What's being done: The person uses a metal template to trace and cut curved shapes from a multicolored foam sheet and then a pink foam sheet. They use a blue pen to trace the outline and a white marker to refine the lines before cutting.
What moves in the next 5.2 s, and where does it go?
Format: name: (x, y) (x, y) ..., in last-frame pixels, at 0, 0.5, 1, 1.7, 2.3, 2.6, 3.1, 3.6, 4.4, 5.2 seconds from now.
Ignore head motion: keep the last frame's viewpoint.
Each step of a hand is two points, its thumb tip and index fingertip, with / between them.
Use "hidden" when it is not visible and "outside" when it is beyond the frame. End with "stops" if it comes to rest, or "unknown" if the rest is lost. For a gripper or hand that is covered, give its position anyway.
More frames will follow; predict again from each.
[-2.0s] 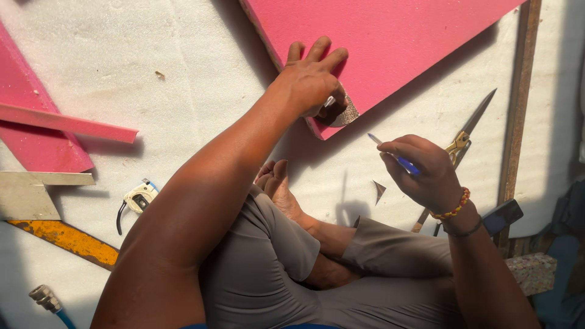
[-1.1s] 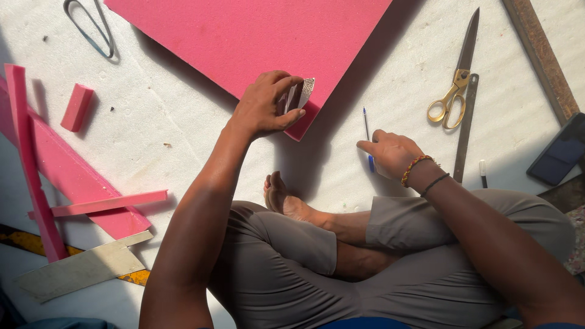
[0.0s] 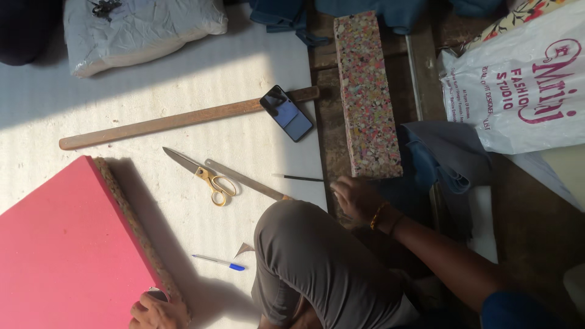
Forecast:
large pink foam slab: (78, 256) (75, 272) outside outside outside outside stops
curved metal template: (157, 295) outside outside outside outside outside (166, 328) outside outside (163, 325)
black marker with white cap: (298, 177) (298, 178) (266, 139) (133, 236) (158, 269) (176, 262) (180, 282) (179, 298) (167, 278) (173, 283)
left hand: (176, 285)/(150, 299) (181, 309)/(154, 325) (146, 325)/outside outside (184, 327)/outside outside outside outside outside outside
right hand: (336, 195)/(332, 185) (316, 187)/(318, 178) (276, 156)/(273, 143) (137, 253)/(147, 243) (163, 291)/(168, 283) (179, 285)/(179, 281) (178, 303)/(181, 295) (174, 320)/(165, 310) (164, 300)/(158, 294) (170, 309)/(170, 298)

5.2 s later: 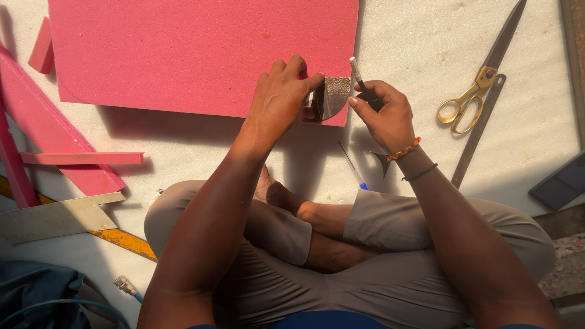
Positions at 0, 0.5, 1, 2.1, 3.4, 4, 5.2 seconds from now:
curved metal template: (331, 97) (332, 97) (331, 96) (330, 94) (331, 97) (333, 97) (341, 86)
black marker with white cap: (360, 80) (357, 81) (356, 80) (355, 80) (356, 133) (385, 96) (329, 142)
left hand: (310, 112)/(322, 79) (306, 105)/(322, 76) (305, 103)/(320, 77) (314, 103)/(335, 82) (307, 99)/(331, 84) (310, 98)/(333, 83) (323, 90)/(337, 80)
right hand: (352, 100)/(357, 91) (348, 102)/(352, 91) (348, 101)/(350, 92) (350, 100)/(351, 87) (344, 138)/(340, 129) (369, 95)/(369, 94) (316, 139)/(316, 133)

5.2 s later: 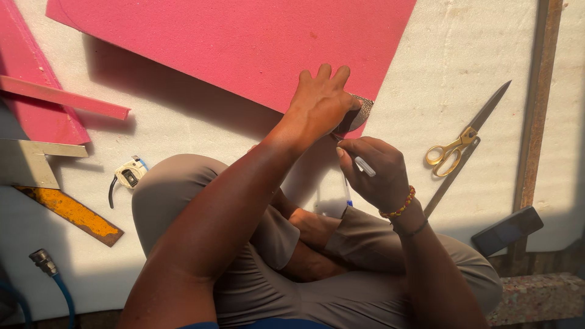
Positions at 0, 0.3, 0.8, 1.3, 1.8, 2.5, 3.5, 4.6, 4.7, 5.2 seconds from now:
large pink foam slab: (251, 44) (251, 44) (251, 44) (251, 44) (251, 44) (251, 44) outside outside outside (367, 6)
curved metal template: (357, 112) (358, 110) (358, 109) (360, 106) (361, 109) outside outside outside outside (338, 124)
black marker with white cap: (355, 157) (378, 143) (376, 142) (376, 139) (417, 122) (395, 116) (506, 17) (388, 141) (377, 147) (451, 134)
left hand: (341, 111)/(354, 107) (342, 107)/(356, 105) (341, 107)/(356, 104) (344, 105)/(359, 100) (338, 115)/(355, 100) (280, 31)/outside (180, 11)/outside (153, 1)/outside outside (320, 155)/(338, 96)
right hand: (342, 151)/(344, 145) (365, 143)/(363, 136) (364, 142)/(363, 137) (364, 141)/(361, 134) (407, 119)/(405, 109) (376, 112)/(387, 103) (426, 17)/(449, 17) (351, 132)/(361, 143) (339, 141)/(352, 151) (413, 152)/(422, 139)

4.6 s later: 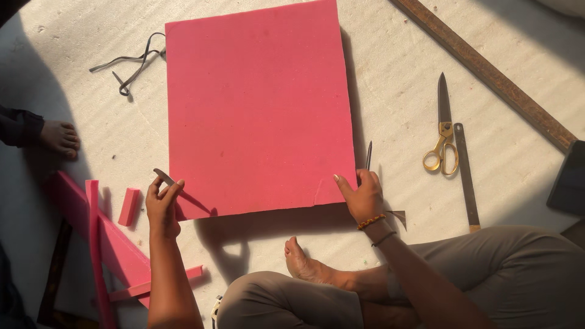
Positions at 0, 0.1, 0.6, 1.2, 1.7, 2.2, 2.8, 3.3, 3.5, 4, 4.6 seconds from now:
large pink foam slab: (259, 111) (260, 111) (264, 126) stops
curved metal template: (164, 176) (172, 174) (315, 181) (335, 177) (336, 180) (335, 180) (333, 183) stops
black marker with white cap: (368, 161) (365, 170) (399, 132) (391, 131) (378, 137) (367, 149) (358, 152) (356, 150) (356, 152) (363, 150) (357, 152)
left hand: (181, 186)/(166, 179) (186, 178)/(166, 172) (316, 209)/(302, 165) (325, 200)/(328, 166) (314, 193)/(329, 173) (313, 192)/(328, 177) (311, 197)/(327, 177) (314, 204)/(325, 175) (317, 206)/(325, 175) (317, 206)/(326, 175) (321, 190)/(327, 179)
right hand: (334, 175)/(352, 174) (331, 186)/(350, 183) (379, 165)/(384, 148) (379, 160)/(382, 145) (370, 167)/(372, 152) (355, 170)/(355, 165) (343, 173)/(344, 170) (342, 173)/(343, 170) (341, 174)/(342, 171) (347, 168)/(346, 168) (343, 172)/(344, 173)

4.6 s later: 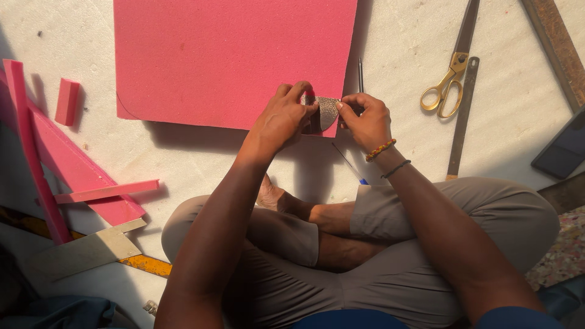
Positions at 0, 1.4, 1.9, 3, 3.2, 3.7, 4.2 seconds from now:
black marker with white cap: (361, 82) (349, 145) (336, 141) (358, 121) (357, 119) (349, 130) (331, 153)
right hand: (339, 103)/(340, 105) (341, 147)/(335, 135) (331, 145)/(324, 135) (349, 120)/(347, 115) (349, 118)/(348, 113) (343, 128)/(342, 122) (325, 151)/(324, 145)

